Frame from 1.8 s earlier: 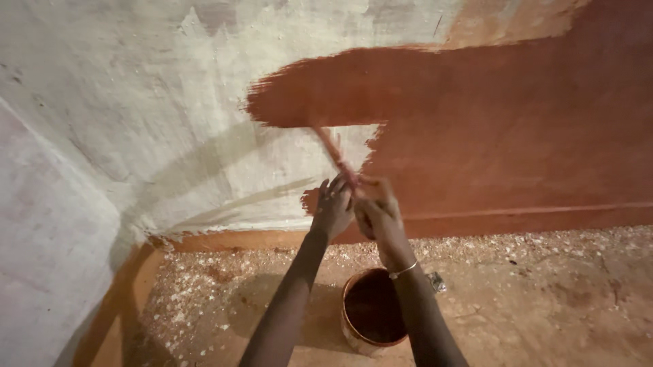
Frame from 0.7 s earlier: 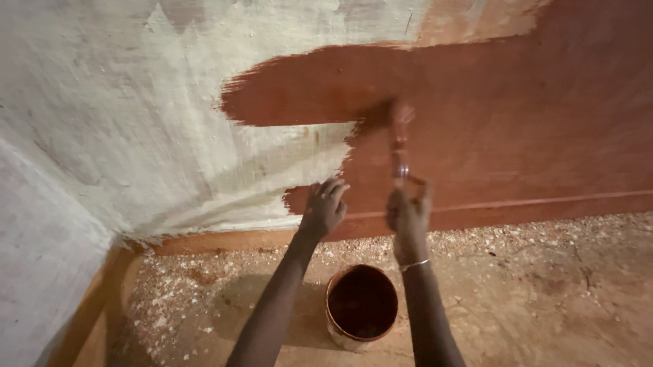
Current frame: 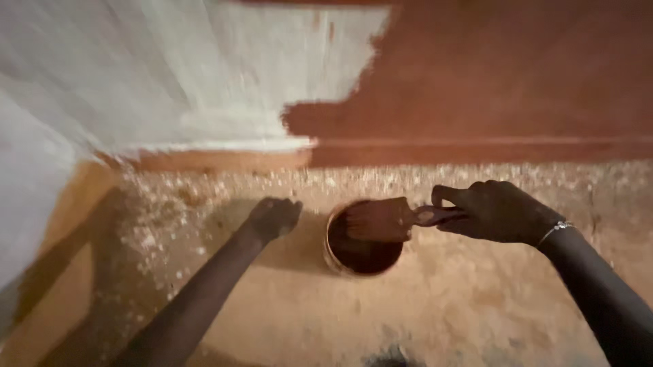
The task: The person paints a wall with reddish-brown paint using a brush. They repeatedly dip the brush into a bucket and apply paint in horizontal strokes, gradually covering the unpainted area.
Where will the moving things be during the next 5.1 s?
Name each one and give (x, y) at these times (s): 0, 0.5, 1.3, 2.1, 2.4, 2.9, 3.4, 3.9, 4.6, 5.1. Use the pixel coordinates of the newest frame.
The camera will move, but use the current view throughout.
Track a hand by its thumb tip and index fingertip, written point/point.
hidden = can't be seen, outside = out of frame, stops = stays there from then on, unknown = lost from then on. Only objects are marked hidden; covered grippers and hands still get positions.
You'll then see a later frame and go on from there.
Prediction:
paintbrush: (400, 218) (383, 242) (383, 235) (405, 211) (381, 175) (370, 134) (371, 135) (411, 113) (318, 118) (390, 101)
left hand: (295, 220)/(295, 213) (313, 234)/(317, 227) (319, 230)/(316, 229) (307, 216)/(300, 215) (274, 181)/(277, 170) (312, 139)/(302, 114) (312, 148)/(308, 120) (323, 149)/(320, 125) (328, 149)/(326, 123) (328, 149)/(325, 125)
right hand: (438, 224)/(438, 205) (396, 246)/(402, 238) (395, 240)/(401, 232) (433, 206)/(427, 221) (414, 184)/(402, 195) (383, 176)/(372, 183) (374, 175)/(370, 177) (396, 160)/(389, 160) (351, 157)/(345, 167) (381, 151)/(380, 150)

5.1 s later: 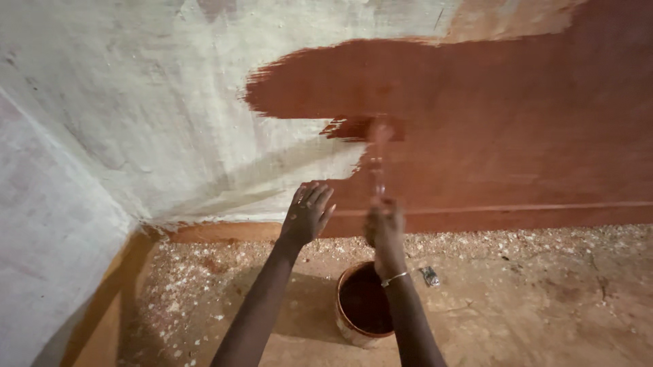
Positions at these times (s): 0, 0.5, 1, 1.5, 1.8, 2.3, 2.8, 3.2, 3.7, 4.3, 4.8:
paintbrush: (377, 166) (423, 164) (450, 174) (425, 161) (339, 152) (425, 155) (428, 152) (325, 176) (383, 174) (373, 179) (462, 181)
left hand: (332, 207)/(329, 188) (333, 207)/(330, 188) (336, 209)/(335, 195) (345, 209)/(343, 190) (344, 212)/(343, 192) (341, 207)/(338, 187) (335, 195)/(331, 178) (342, 201)/(341, 182) (351, 203)/(350, 187) (346, 206)/(347, 189) (345, 202)/(346, 185)
right hand: (373, 205)/(373, 204) (403, 196)/(398, 199) (425, 197)/(422, 200) (416, 195)/(412, 198) (349, 192)/(344, 197) (399, 187)/(400, 187) (415, 181)/(411, 187) (367, 205)/(362, 206) (401, 210)/(397, 210) (392, 213)/(389, 212) (445, 200)/(443, 203)

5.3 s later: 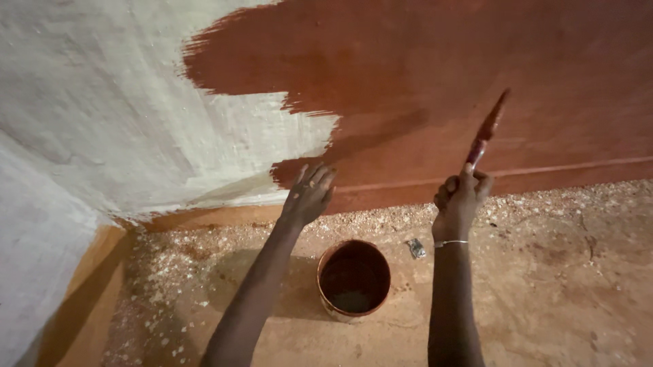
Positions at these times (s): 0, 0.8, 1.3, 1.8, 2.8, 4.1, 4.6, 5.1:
paintbrush: (483, 138) (325, 112) (459, 128) (416, 144) (473, 163) (369, 277) (381, 261) (390, 246)
left hand: (333, 185)/(333, 168) (321, 183)/(318, 160) (316, 175)/(313, 154) (329, 180)/(326, 159) (319, 219)/(316, 220) (324, 259)/(325, 253) (313, 255)/(315, 252) (305, 252)/(305, 248)
right hand: (462, 162)/(462, 168) (333, 162)/(331, 154) (451, 155)/(447, 166) (431, 173)/(430, 181) (451, 204)/(451, 208) (376, 272)/(383, 274) (406, 253)/(416, 251) (416, 273)/(422, 264)

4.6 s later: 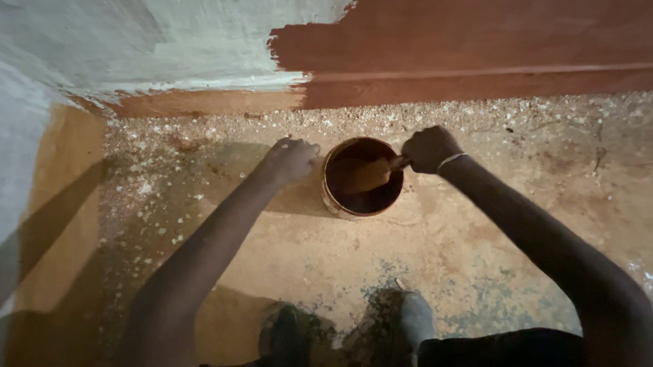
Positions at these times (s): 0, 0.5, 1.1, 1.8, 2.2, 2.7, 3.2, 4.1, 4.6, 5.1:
paintbrush: (380, 171) (395, 155) (377, 79) (456, 47) (400, 26) (343, 35) (294, 45) (432, 32) (437, 29) (419, 6)
left hand: (308, 161)/(310, 157) (298, 157)/(298, 154) (293, 134)/(287, 126) (299, 106)/(301, 85) (303, 108)/(304, 82) (303, 107)/(300, 79) (298, 120)/(298, 94) (304, 106)/(302, 76) (304, 104)/(299, 71) (303, 101)/(308, 73)
right hand: (408, 164)/(419, 163) (420, 185)/(427, 175) (391, 101)/(380, 126) (419, 71)/(405, 92) (389, 60)/(379, 84) (352, 72)/(344, 91) (325, 71)/(329, 102) (410, 55)/(395, 77) (406, 53)/(394, 67) (392, 42)/(382, 61)

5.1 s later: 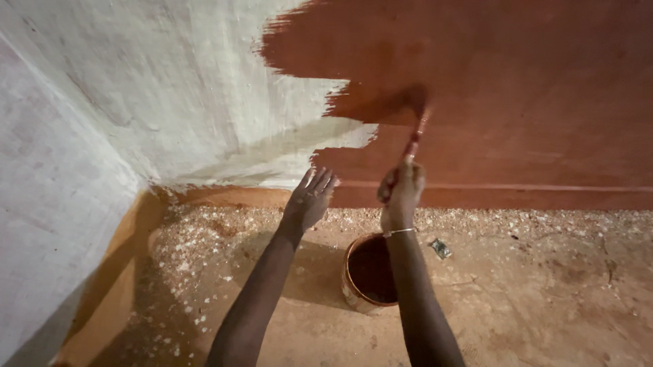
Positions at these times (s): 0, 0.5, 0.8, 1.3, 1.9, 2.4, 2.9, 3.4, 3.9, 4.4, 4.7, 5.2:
paintbrush: (417, 136) (384, 131) (347, 137) (418, 148) (434, 161) (457, 176) (450, 175) (417, 168) (399, 170) (377, 171) (445, 165) (416, 157)
left hand: (329, 194)/(334, 174) (324, 199)/(331, 180) (328, 200)/(333, 181) (331, 197)/(335, 178) (336, 204)/(342, 184) (340, 205)/(348, 189) (337, 205)/(345, 186) (336, 202)/(344, 186) (330, 203)/(338, 184) (336, 204)/(339, 186) (335, 204)/(340, 186) (329, 202)/(333, 182)
right hand: (399, 157)/(393, 169) (379, 164)/(374, 175) (358, 167)/(354, 178) (410, 169)/(406, 183) (428, 180)/(420, 197) (435, 185)/(431, 195) (435, 186)/(430, 193) (407, 188)/(404, 195) (402, 190)/(398, 197) (395, 192)/(390, 201) (427, 179)/(425, 183) (404, 175)/(403, 178)

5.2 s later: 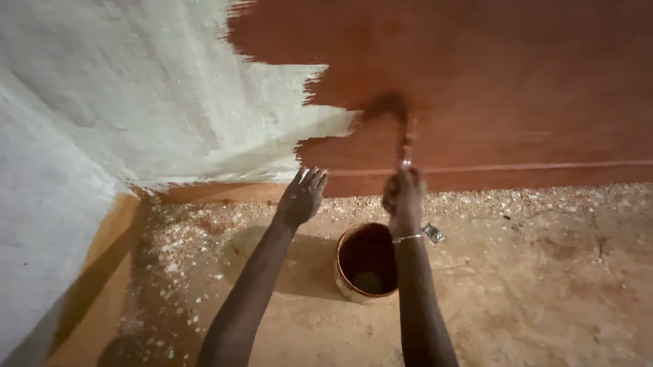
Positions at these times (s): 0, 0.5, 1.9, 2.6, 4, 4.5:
paintbrush: (407, 145) (312, 141) (448, 139) (449, 143) (405, 253) (380, 252)
left hand: (321, 194)/(324, 174) (324, 196)/(327, 174) (327, 191)/(328, 169) (338, 190)/(342, 167) (318, 237)/(316, 237) (343, 230)/(336, 230)
right hand: (395, 164)/(394, 167) (333, 173)/(331, 177) (427, 155)/(425, 157) (440, 162)/(431, 168) (430, 251)/(427, 235) (389, 255)/(394, 246)

